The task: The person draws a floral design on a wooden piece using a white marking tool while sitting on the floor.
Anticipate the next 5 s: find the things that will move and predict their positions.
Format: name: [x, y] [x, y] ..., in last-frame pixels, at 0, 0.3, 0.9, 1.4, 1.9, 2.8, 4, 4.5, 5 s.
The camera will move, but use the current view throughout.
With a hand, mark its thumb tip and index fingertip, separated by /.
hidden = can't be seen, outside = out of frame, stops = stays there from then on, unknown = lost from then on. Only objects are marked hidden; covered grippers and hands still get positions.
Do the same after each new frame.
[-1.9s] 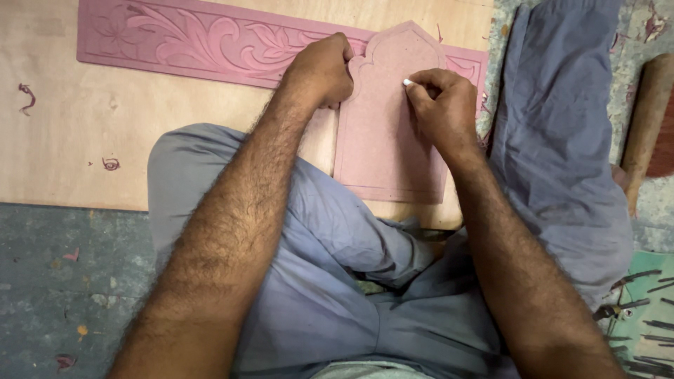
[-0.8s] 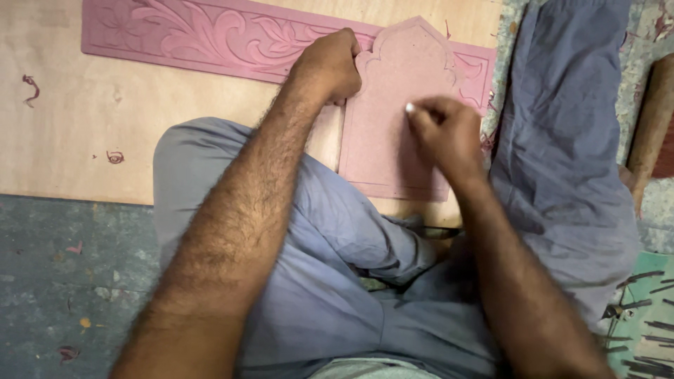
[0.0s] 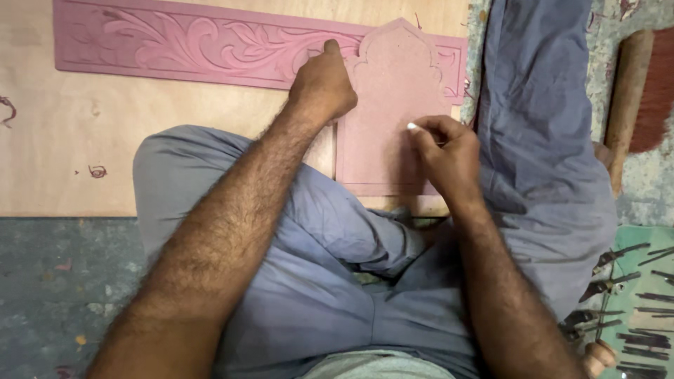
small white chalk piece: [412, 126] [367, 182] [367, 181] [410, 143] [413, 144] [410, 69] stops
left hand: [340, 93]/[327, 56] [344, 85]/[330, 44] [341, 90]/[331, 47] [342, 90]/[334, 53] [342, 93]/[333, 56] [345, 91]/[337, 59] [338, 94]/[353, 54] stops
right hand: [414, 130]/[415, 129] [370, 185]/[373, 181] [371, 183]/[374, 177] [415, 145]/[417, 141] [416, 146]/[419, 143] [412, 70]/[417, 66] [411, 65]/[412, 61] [414, 70]/[415, 67] [411, 69]/[414, 67]

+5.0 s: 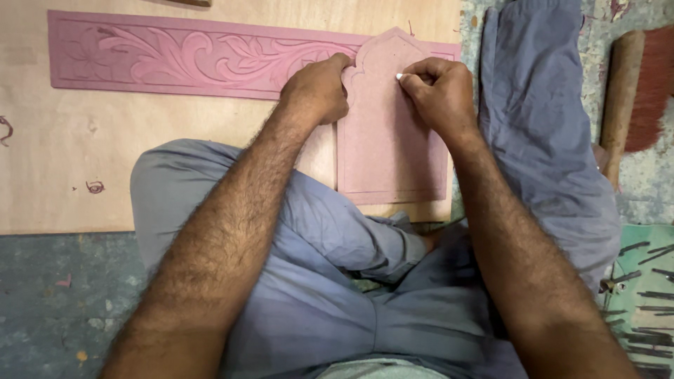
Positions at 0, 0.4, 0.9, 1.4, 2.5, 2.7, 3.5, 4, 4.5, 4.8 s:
small white chalk piece: [399, 77] [400, 80] [400, 118] [402, 119] [370, 182] [360, 190] [354, 193] [393, 154] [354, 192] [349, 191]
right hand: [404, 77]/[407, 74] [406, 80]/[410, 77] [404, 119]/[406, 119] [405, 122]/[407, 125] [374, 186]/[379, 181] [363, 194]/[365, 189] [357, 198]/[362, 193] [398, 160]/[402, 154] [355, 198]/[361, 191] [353, 197]/[355, 189]

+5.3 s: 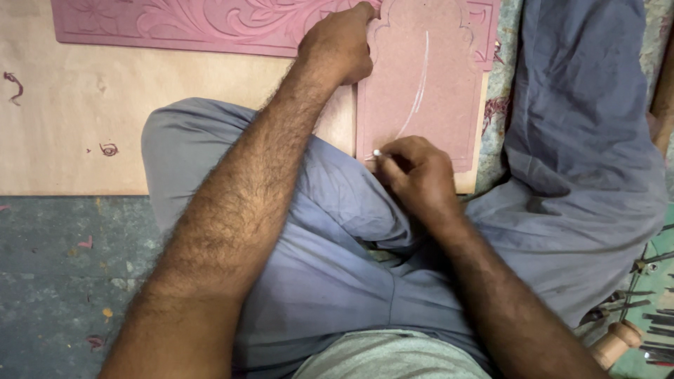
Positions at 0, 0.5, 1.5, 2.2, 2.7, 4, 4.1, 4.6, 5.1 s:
small white chalk piece: [377, 153] [376, 159] [386, 151] [436, 76] [405, 145] [425, 39] [425, 38] [417, 75] [426, 15]
right hand: [382, 157]/[386, 150] [381, 166]/[384, 158] [392, 158]/[397, 150] [440, 80]/[442, 73] [408, 152]/[410, 135] [429, 41]/[433, 34] [429, 40]/[431, 35] [420, 77]/[425, 74] [429, 17]/[434, 12]

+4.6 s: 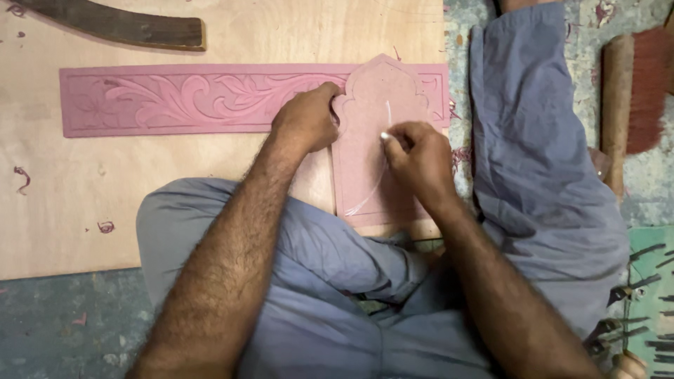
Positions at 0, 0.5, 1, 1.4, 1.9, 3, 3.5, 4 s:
small white chalk piece: [384, 136] [386, 84] [385, 81] [385, 76] [382, 78] [386, 76] [390, 91] [400, 86]
right hand: [387, 138]/[392, 134] [389, 87]/[393, 81] [389, 83]/[390, 79] [389, 78]/[391, 75] [387, 84]/[389, 77] [390, 81]/[392, 73] [394, 95]/[396, 89] [404, 89]/[407, 84]

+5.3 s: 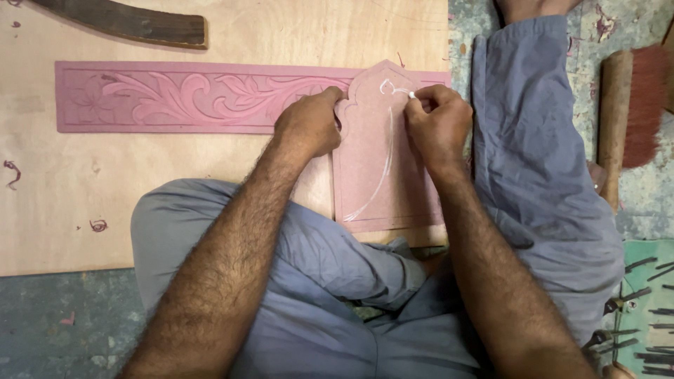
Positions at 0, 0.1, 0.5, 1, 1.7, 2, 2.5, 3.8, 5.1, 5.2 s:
small white chalk piece: [412, 96] [409, 98] [386, 96] [374, 91] [370, 98] [379, 102] [386, 100] [382, 121] [403, 116] [405, 118]
right hand: [415, 98]/[418, 94] [411, 101]/[416, 97] [391, 102]/[393, 95] [378, 97]/[380, 90] [374, 107]/[377, 100] [384, 107]/[386, 100] [391, 106]/[392, 100] [386, 128]/[388, 118] [408, 123]/[409, 114] [410, 124]/[413, 115]

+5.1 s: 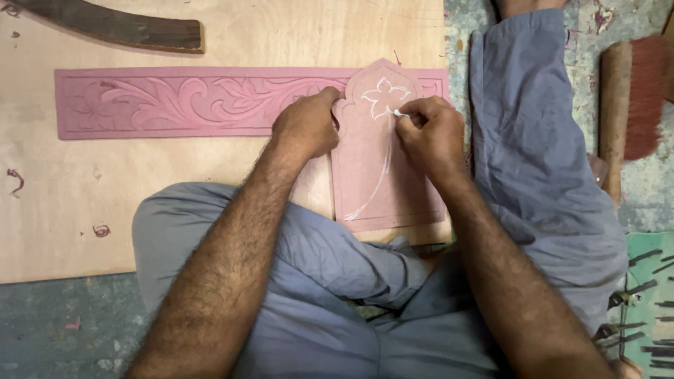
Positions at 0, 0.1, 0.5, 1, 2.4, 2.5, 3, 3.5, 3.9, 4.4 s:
small white chalk piece: [398, 113] [400, 114] [393, 100] [396, 99] [392, 91] [389, 91] [407, 95] [402, 100] [384, 98] [384, 96]
right hand: [403, 119]/[404, 110] [405, 120]/[408, 111] [396, 105]/[400, 98] [400, 105]/[403, 99] [397, 97]/[398, 89] [393, 97]/[396, 88] [411, 100]/[413, 96] [404, 105]/[409, 100] [387, 106]/[391, 98] [388, 102]/[391, 94]

